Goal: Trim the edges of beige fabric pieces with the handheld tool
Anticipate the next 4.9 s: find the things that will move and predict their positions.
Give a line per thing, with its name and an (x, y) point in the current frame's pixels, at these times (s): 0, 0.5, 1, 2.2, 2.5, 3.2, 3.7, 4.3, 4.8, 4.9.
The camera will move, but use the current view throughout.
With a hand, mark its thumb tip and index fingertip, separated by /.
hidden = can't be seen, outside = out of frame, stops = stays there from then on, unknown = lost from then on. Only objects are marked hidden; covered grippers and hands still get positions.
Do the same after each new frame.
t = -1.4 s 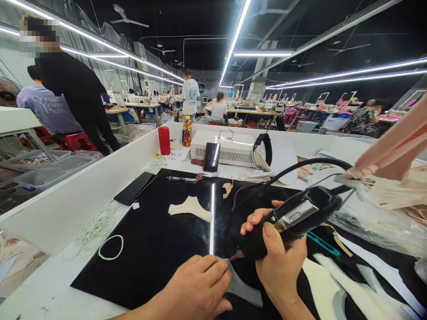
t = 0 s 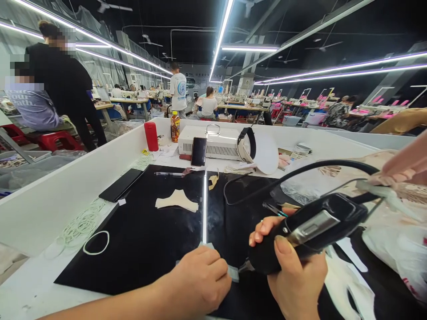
black handheld cutting tool: (308, 231) (305, 230) (305, 231) (312, 238) (308, 237) (245, 216) (230, 218) (225, 217) stops
grey translucent fabric piece: (212, 261) (202, 259) (204, 264) (205, 264) (206, 264) (194, 266) (192, 270) (186, 271) (187, 274) (187, 274)
left hand: (224, 274)/(221, 285) (231, 270)/(226, 282) (232, 267)/(226, 280) (230, 272)/(228, 281) (230, 277)/(230, 281) (183, 281)/(185, 265) (184, 278)/(182, 275) (179, 280)/(182, 274) (179, 286)/(181, 280) (180, 286)/(182, 279)
right hand: (274, 229)/(285, 215) (270, 231)/(283, 216) (271, 230)/(282, 216) (274, 235)/(285, 219) (273, 235)/(282, 220) (211, 226)/(222, 209) (199, 227)/(210, 209) (196, 228)/(208, 211) (195, 226)/(205, 210) (195, 225)/(205, 210)

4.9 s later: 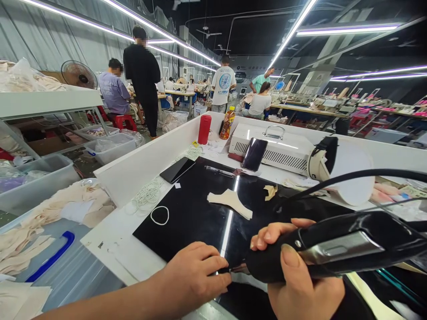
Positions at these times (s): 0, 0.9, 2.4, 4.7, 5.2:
black handheld cutting tool: (335, 246) (346, 251) (367, 244) hidden (422, 268)
grey translucent fabric piece: (239, 277) (241, 276) (259, 276) (247, 253) (251, 267)
left hand: (230, 285)/(232, 279) (229, 278)/(233, 273) (245, 308)/(263, 263) (234, 236)/(237, 237) (244, 256)/(249, 254)
right hand: (279, 237)/(292, 225) (291, 240)/(301, 226) (308, 231)/(322, 222) unknown

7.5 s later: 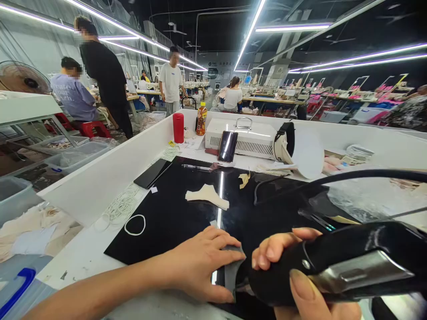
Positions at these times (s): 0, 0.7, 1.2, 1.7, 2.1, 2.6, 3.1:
black handheld cutting tool: (347, 265) (351, 244) (353, 231) (335, 236) (334, 230) (337, 242) (330, 254)
grey translucent fabric piece: (232, 268) (234, 232) (239, 258) (238, 257) (238, 259) (239, 260) (236, 262)
left hand: (232, 297)/(248, 263) (229, 257)/(232, 251) (232, 263)/(239, 262) (233, 266)/(242, 264) (230, 273)/(243, 265) (231, 291)/(245, 270) (229, 291)/(244, 268)

